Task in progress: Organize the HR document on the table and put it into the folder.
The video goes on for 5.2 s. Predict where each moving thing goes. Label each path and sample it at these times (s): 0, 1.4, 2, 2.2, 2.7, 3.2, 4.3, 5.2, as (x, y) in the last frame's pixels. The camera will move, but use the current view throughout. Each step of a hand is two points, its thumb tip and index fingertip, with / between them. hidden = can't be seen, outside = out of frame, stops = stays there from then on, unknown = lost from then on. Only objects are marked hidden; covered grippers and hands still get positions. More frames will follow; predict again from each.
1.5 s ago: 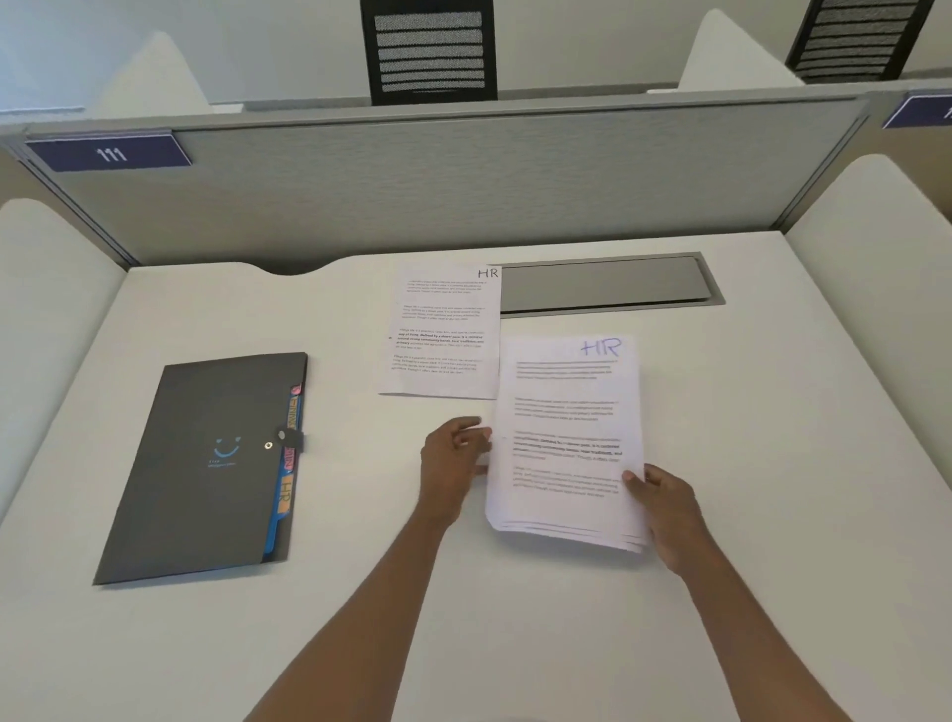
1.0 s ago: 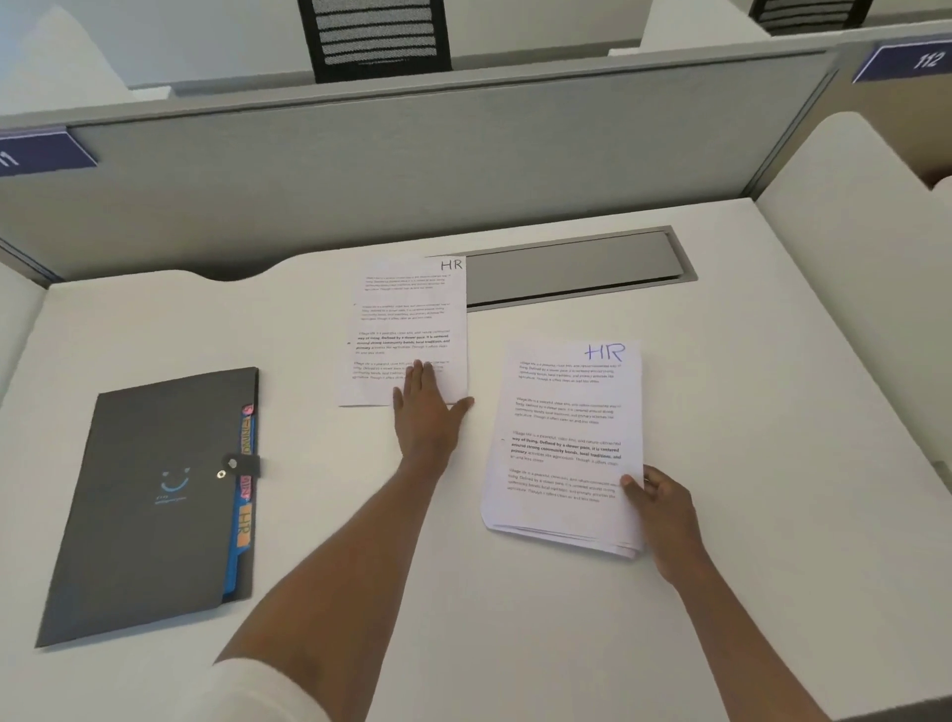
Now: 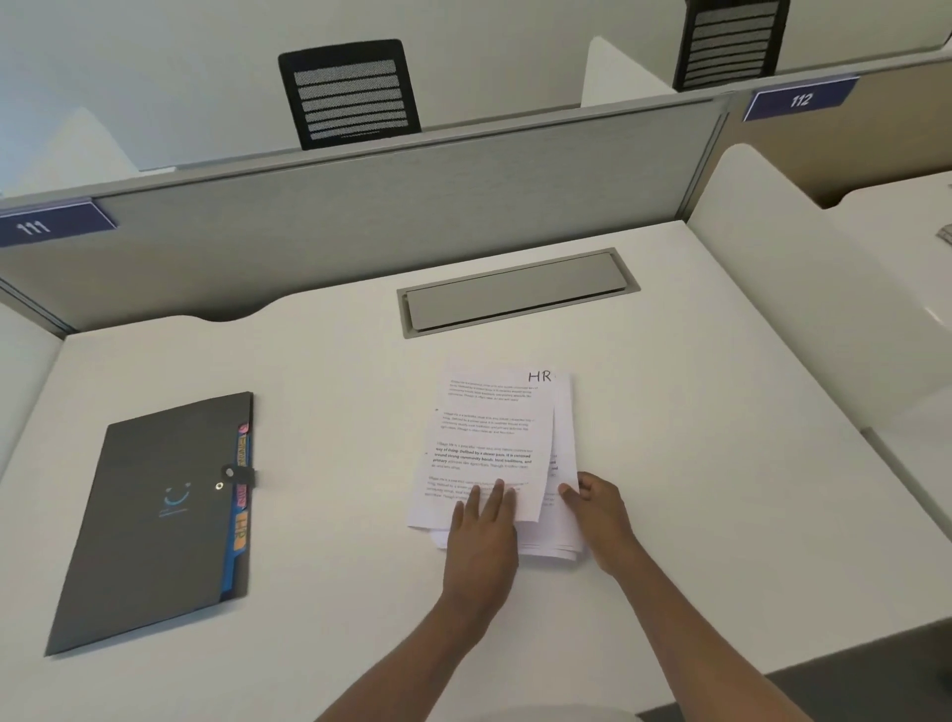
white sheet marked HR in black: (485, 444) (488, 422) (493, 433) (496, 436) (487, 438) (442, 455) (406, 513) (508, 487)
stack of white HR papers: (524, 464) (491, 424) (495, 434) (499, 437) (490, 438) (450, 454) (422, 511) (514, 485)
dark gray expanding folder with smiley: (158, 517) (158, 517) (158, 517) (158, 517) (158, 517) (158, 517) (158, 514) (320, 497)
left hand: (499, 538)/(507, 509) (443, 438)/(451, 428) (463, 437)/(461, 422) (467, 454)/(467, 439) (459, 479)/(463, 464) (404, 508)/(406, 495) (214, 537)/(203, 523) (336, 489)/(345, 482)
right hand: (561, 488)/(555, 488) (535, 433)/(528, 421) (524, 432)/(524, 422) (526, 442)/(526, 428) (523, 454)/(523, 442) (497, 456)/(486, 454) (467, 508)/(459, 503) (558, 488)/(550, 478)

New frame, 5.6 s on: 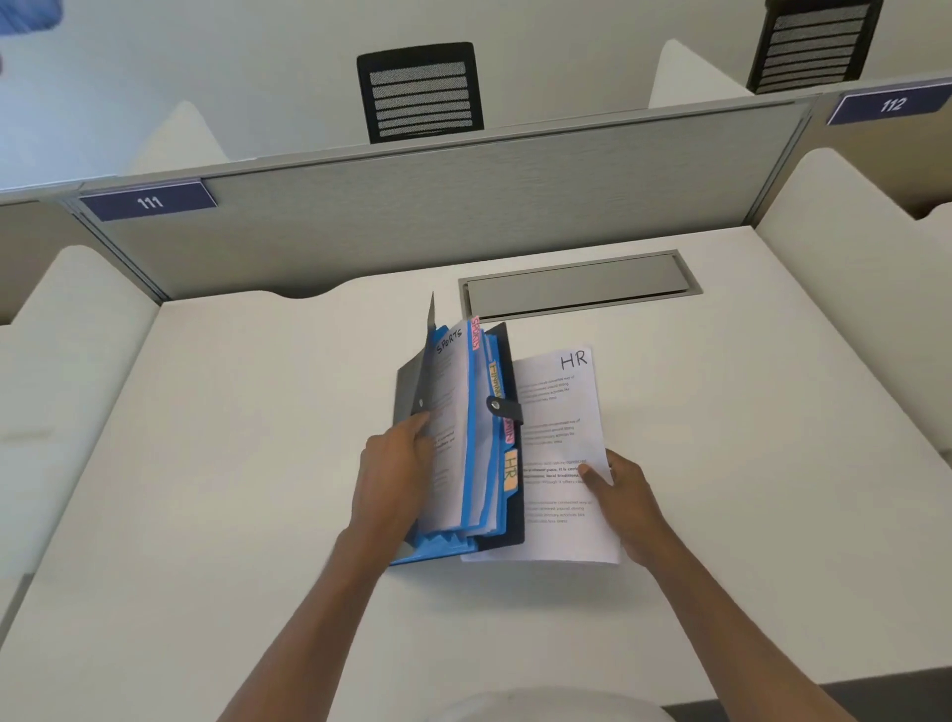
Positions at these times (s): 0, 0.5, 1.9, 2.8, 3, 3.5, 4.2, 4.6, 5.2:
white sheet marked HR in black: (552, 456) (539, 444) (633, 363) (512, 414) (516, 405) (475, 427) (464, 392) (496, 437) hidden
stack of white HR papers: (552, 459) (539, 451) (633, 366) (514, 417) (517, 408) (476, 430) (464, 396) (496, 440) hidden
dark gray expanding folder with smiley: (452, 444) (458, 450) (460, 450) (443, 448) (439, 447) (445, 440) (454, 434) (465, 445) (488, 475)
left hand: (425, 429)/(428, 418) (521, 491)/(445, 413) (469, 457)/(462, 398) (470, 461)/(460, 403) (466, 458)/(455, 403) (462, 446)/(451, 398) (455, 444)/(447, 390) (490, 446)/(478, 401) (548, 503)/(532, 455)
right hand: (581, 464)/(571, 454) (537, 460)/(528, 454) (702, 362)/(692, 362) (552, 399)/(548, 409) (550, 385)/(548, 389) (481, 438)/(487, 427) (472, 415)/(448, 457) (511, 426)/(521, 407) (576, 448)/(570, 451)

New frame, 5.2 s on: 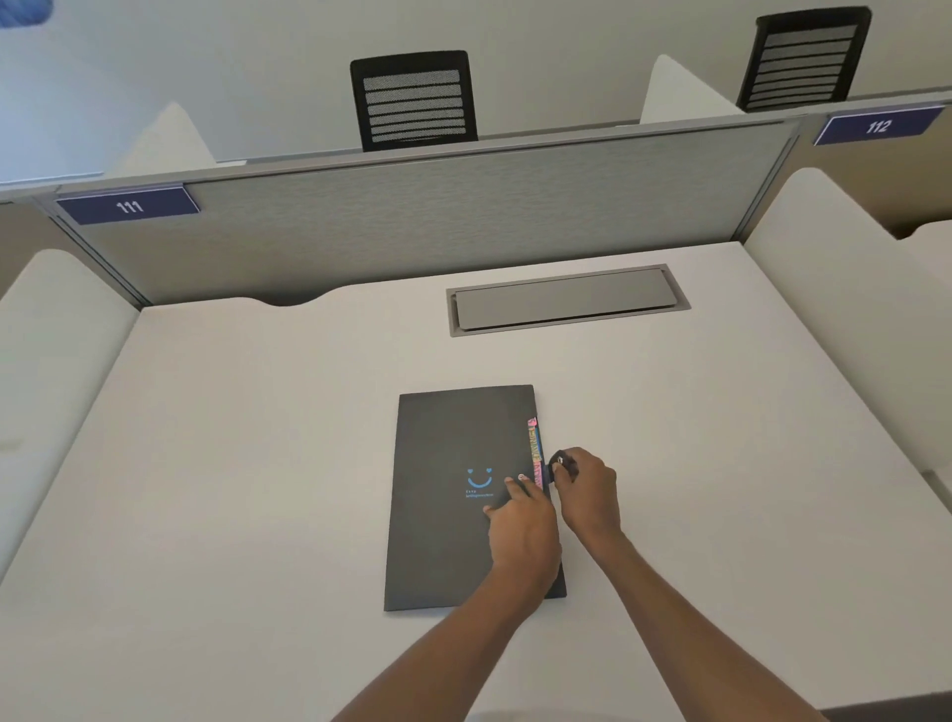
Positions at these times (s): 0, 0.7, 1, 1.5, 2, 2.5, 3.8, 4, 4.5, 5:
dark gray expanding folder with smiley: (470, 496) (472, 490) (471, 492) (472, 488) (472, 489) (473, 492) (413, 421) (386, 385) (371, 362) (370, 363)
left hand: (531, 523)/(516, 473) (508, 467)/(521, 491) (517, 478)/(521, 479) (519, 479)/(510, 476) (519, 477)/(507, 478) (486, 477)/(486, 472) (366, 425)/(356, 420) (346, 387)/(331, 382) (340, 367)/(324, 347) (337, 376)/(323, 357)
right hand: (561, 467)/(554, 470) (543, 486)/(533, 474) (544, 489)/(536, 472) (542, 497)/(537, 474) (546, 506)/(534, 479) (527, 488)/(543, 466) (434, 415)/(463, 379) (408, 388)/(434, 355) (398, 381)/(413, 345) (398, 375)/(406, 349)

